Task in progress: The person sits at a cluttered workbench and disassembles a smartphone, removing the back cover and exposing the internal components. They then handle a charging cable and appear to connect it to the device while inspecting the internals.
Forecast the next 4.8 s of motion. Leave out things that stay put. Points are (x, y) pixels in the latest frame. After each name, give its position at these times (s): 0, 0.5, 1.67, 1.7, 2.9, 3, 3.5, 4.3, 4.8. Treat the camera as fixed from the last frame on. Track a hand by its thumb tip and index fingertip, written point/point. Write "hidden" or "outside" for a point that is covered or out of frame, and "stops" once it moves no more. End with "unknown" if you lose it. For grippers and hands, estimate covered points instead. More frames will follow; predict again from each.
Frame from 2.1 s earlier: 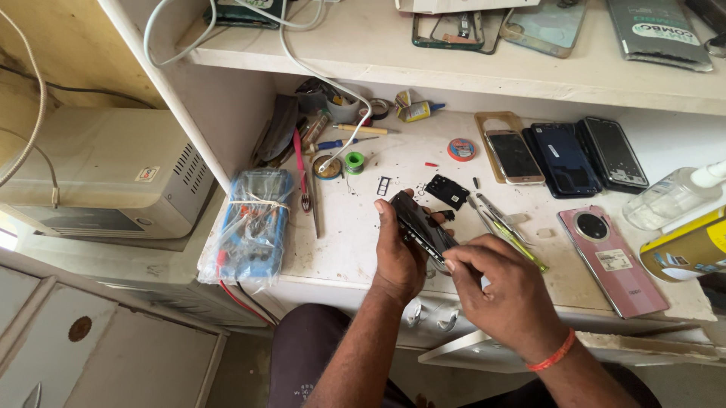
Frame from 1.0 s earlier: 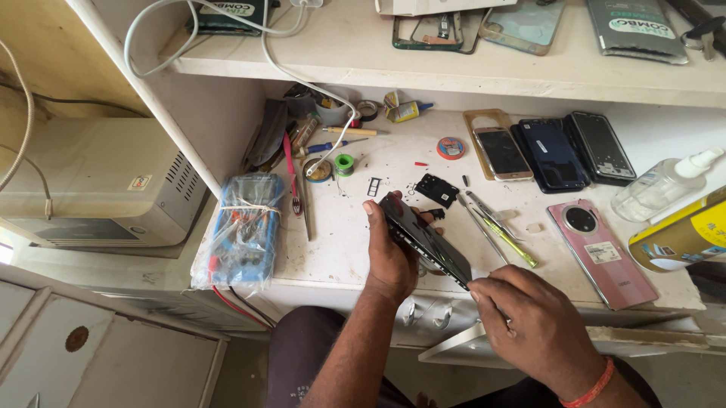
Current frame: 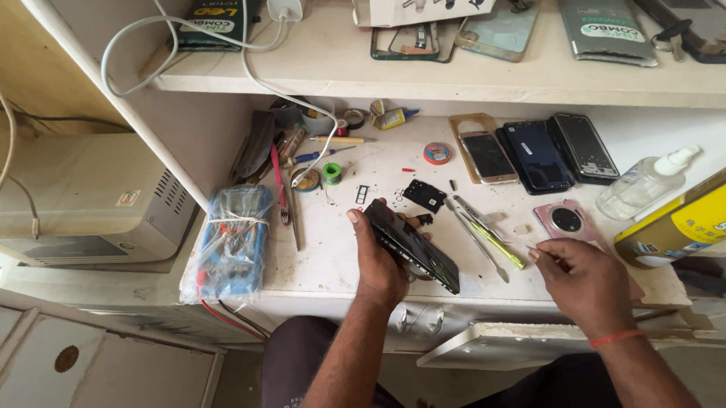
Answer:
smartphone body with exposed circuitry: (410, 248) (411, 246) (419, 247) (420, 248) (456, 222) (455, 222) (454, 216) (454, 207) (451, 200)
thin black phone display panel: (415, 241) (416, 238) (445, 220) (445, 220) hidden hidden hidden hidden hidden
left hand: (347, 215)/(387, 201) (351, 212)/(392, 203) (359, 209)/(396, 197) (359, 209)/(396, 197) (398, 209)/(404, 193) (409, 214)/(403, 195) (448, 236)/(417, 202) (466, 259)/(464, 260) (468, 261)/(476, 248)
right hand: (535, 256)/(540, 249) (442, 269)/(450, 239) (445, 260)/(442, 244) (446, 260)/(443, 244) (493, 210)/(454, 220) (492, 211)/(453, 219) (491, 212)/(453, 215) (486, 215)/(456, 222) (489, 219)/(460, 219)

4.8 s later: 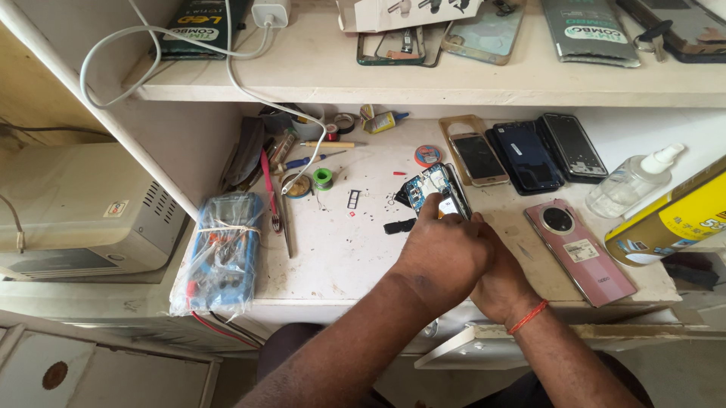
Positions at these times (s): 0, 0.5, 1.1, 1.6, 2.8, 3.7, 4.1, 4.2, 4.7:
smartphone body with exposed circuitry: (442, 202) (442, 201) (443, 204) (449, 222) (404, 232) stops
thin black phone display panel: hidden hidden hidden hidden (435, 203) (419, 201) (434, 203) (434, 203) (444, 195)
left hand: (461, 263)/(468, 250) (471, 264)/(477, 246) (471, 257)/(475, 242) (426, 211)/(378, 196) (404, 224)/(396, 214) (416, 239)/(398, 202) (412, 237)/(390, 200) (411, 236)/(390, 199) (408, 235)/(383, 199)
right hand: (481, 220)/(452, 221) (473, 232)/(453, 228) (481, 224)/(457, 224) (483, 216)/(441, 224) (440, 231)/(446, 196) (437, 247)/(433, 202) (444, 238)/(437, 209) (446, 236)/(438, 209) (451, 246)/(450, 193)

